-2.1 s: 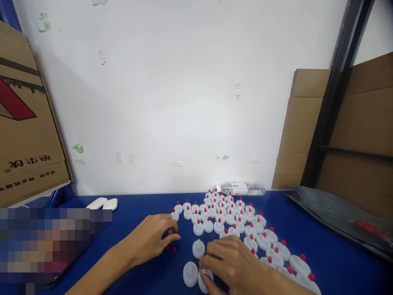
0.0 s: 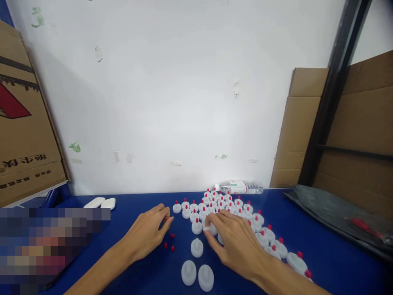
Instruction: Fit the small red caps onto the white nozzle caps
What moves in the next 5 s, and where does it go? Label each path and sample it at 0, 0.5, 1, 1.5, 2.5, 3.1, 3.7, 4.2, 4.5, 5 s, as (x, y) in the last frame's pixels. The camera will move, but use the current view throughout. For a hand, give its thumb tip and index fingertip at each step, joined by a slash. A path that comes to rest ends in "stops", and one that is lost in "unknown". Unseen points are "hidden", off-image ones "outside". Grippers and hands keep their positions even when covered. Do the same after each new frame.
white nozzle cap: (211, 229) (211, 238) (212, 250) stops
white nozzle cap: (196, 227) (196, 227) (198, 224) (199, 225) (203, 228) (202, 232) (203, 242) stops
white nozzle cap: (206, 224) (206, 224) (206, 224) (206, 224) (206, 224) (206, 224) (206, 224) (206, 224) (209, 224) (196, 248)
small red cap: (197, 220) (197, 220) (198, 214) (189, 238) hidden hidden hidden hidden hidden hidden
small red cap: (206, 218) (206, 218) (206, 218) (206, 218) (206, 218) (206, 218) (206, 218) (206, 218) (207, 213) (187, 227)
left hand: (171, 216)/(167, 226) (173, 224)/(166, 237) (175, 213)/(173, 225) (191, 242)/(187, 250) (163, 213)/(165, 221) (169, 220)/(171, 223) (168, 223)/(170, 227) (169, 223)/(165, 235) (172, 215)/(169, 229) (191, 240)/(187, 258)
right hand: (209, 230)/(208, 231) (201, 243)/(194, 230) (195, 241)/(191, 222) (201, 247)/(192, 246) (206, 230)/(200, 236) (205, 234)/(201, 237) (207, 231)/(200, 232) (205, 236)/(199, 224) (208, 229)/(202, 225) (205, 254)/(199, 262)

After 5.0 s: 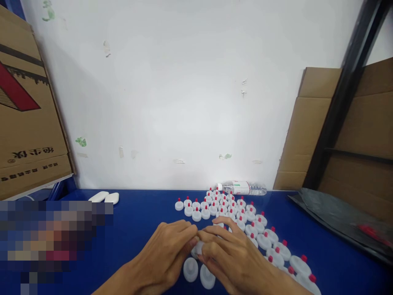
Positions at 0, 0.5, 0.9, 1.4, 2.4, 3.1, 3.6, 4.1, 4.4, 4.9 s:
white nozzle cap: (200, 246) (213, 213) (210, 218) (207, 228) stops
white nozzle cap: (219, 225) (219, 224) (219, 224) (220, 223) hidden (220, 216) (217, 222) stops
white nozzle cap: hidden (223, 237) (223, 237) (223, 237) (223, 237) (223, 237) (223, 237) (223, 235) (222, 215) (206, 243)
small red cap: (190, 224) (171, 236) (156, 245) hidden hidden hidden hidden hidden hidden hidden
small red cap: hidden hidden hidden hidden hidden (225, 230) (225, 229) (225, 229) (224, 216) hidden
left hand: (195, 237)/(190, 255) (174, 201)/(165, 219) (165, 216)/(161, 226) (166, 222)/(159, 236) (199, 248)/(197, 251) (172, 208)/(166, 220) (169, 213)/(166, 222) (166, 221)/(160, 234) (171, 210)/(165, 226) (195, 242)/(190, 255)
right hand: (209, 252)/(202, 259) (218, 220)/(210, 221) (212, 228)/(202, 225) (216, 218)/(216, 225) (208, 248)/(200, 246) (220, 211)/(217, 216) (217, 219)/(220, 231) (223, 242)/(225, 233) (220, 222)/(218, 217) (201, 253)/(198, 236)

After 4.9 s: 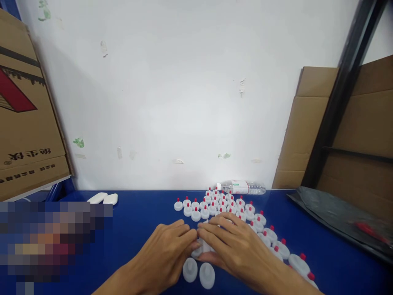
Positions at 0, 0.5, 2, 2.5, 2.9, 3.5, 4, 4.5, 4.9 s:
white nozzle cap: (205, 243) (225, 217) hidden hidden hidden (216, 235) stops
white nozzle cap: hidden hidden (210, 229) (200, 250) (203, 237) (227, 215) hidden hidden hidden
left hand: (194, 242)/(189, 255) (175, 213)/(169, 226) (173, 212)/(172, 224) (202, 253)/(200, 257) (195, 236)/(187, 258) (170, 207)/(172, 214) (177, 216)/(176, 221) (175, 210)/(178, 217) (175, 211)/(180, 215)
right hand: (199, 254)/(197, 236) (221, 214)/(219, 215) (214, 237)/(203, 225) (206, 254)/(197, 243) (211, 242)/(197, 230) (225, 212)/(222, 214) (229, 238)/(231, 242) (213, 231)/(207, 226) (206, 229)/(202, 212)

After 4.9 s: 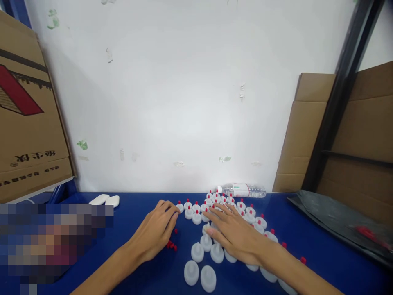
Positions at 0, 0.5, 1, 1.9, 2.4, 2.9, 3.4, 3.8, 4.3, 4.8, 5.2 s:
white nozzle cap: (206, 216) (195, 204) (190, 220) (208, 199) (207, 213) (206, 219) stops
white nozzle cap: hidden hidden hidden hidden hidden hidden (211, 205) (194, 222) (206, 203) (212, 212) (212, 213)
left hand: (177, 213)/(182, 217) (175, 208)/(179, 209) (180, 218)/(182, 231) (173, 210)/(170, 222) (173, 217)/(178, 220) (171, 218)/(170, 226) (173, 210)/(170, 225) (187, 223)/(185, 229) (178, 213)/(170, 229) (172, 214)/(173, 221) (172, 218)/(176, 221)
right hand: (208, 231)/(203, 215) (194, 203)/(189, 198) (186, 225)/(172, 203) (205, 201)/(204, 200) (205, 209)/(205, 212) (205, 208)/(208, 211) (201, 210)/(209, 209) (194, 233)/(187, 220) (206, 205)/(201, 209) (208, 207)/(220, 219) (209, 203)/(215, 210)

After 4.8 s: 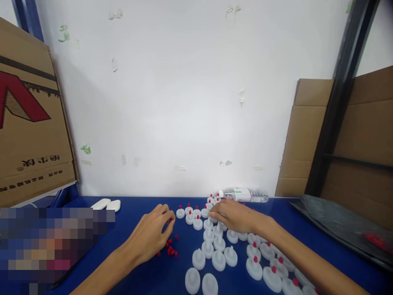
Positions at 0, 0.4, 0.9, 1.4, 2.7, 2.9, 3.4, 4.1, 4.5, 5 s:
white nozzle cap: hidden hidden (213, 204) (191, 232) (217, 210) hidden hidden hidden hidden hidden
white nozzle cap: hidden hidden hidden hidden hidden hidden hidden (199, 222) (190, 225) (203, 202)
left hand: (173, 219)/(174, 226) (173, 223)/(177, 227) (176, 217)/(175, 228) (188, 226)/(179, 247) (173, 224)/(176, 229) (173, 223)/(177, 228) (174, 227)/(175, 232) (184, 220)/(185, 221) (184, 223)/(184, 237) (176, 206)/(167, 225)
right hand: (209, 213)/(222, 224) (210, 209)/(217, 216) (206, 206)/(209, 205) (194, 236)/(193, 238) (213, 202)/(225, 215) (214, 198)/(222, 209) (215, 203)/(218, 213) (199, 227)/(196, 223) (187, 256)/(183, 239) (205, 209)/(200, 212)

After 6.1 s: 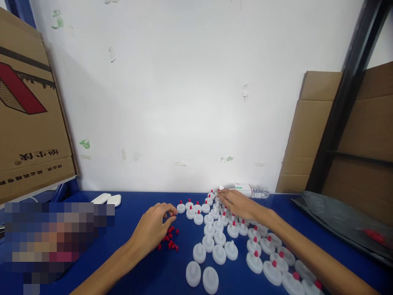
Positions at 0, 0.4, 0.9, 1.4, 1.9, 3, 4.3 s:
white nozzle cap: hidden hidden (209, 203) (200, 222) (212, 201) hidden hidden
left hand: (173, 215)/(177, 216) (176, 220)/(175, 225) (176, 217)/(175, 225) (190, 224)/(189, 226) (176, 205)/(168, 224) (172, 219)/(173, 224) (168, 203)/(166, 212)
right hand: (217, 205)/(214, 198) (214, 200)/(209, 201) (209, 204)/(203, 203) (197, 237)/(194, 223) (205, 206)/(204, 206) (199, 225)/(194, 223) (204, 219)/(193, 216)

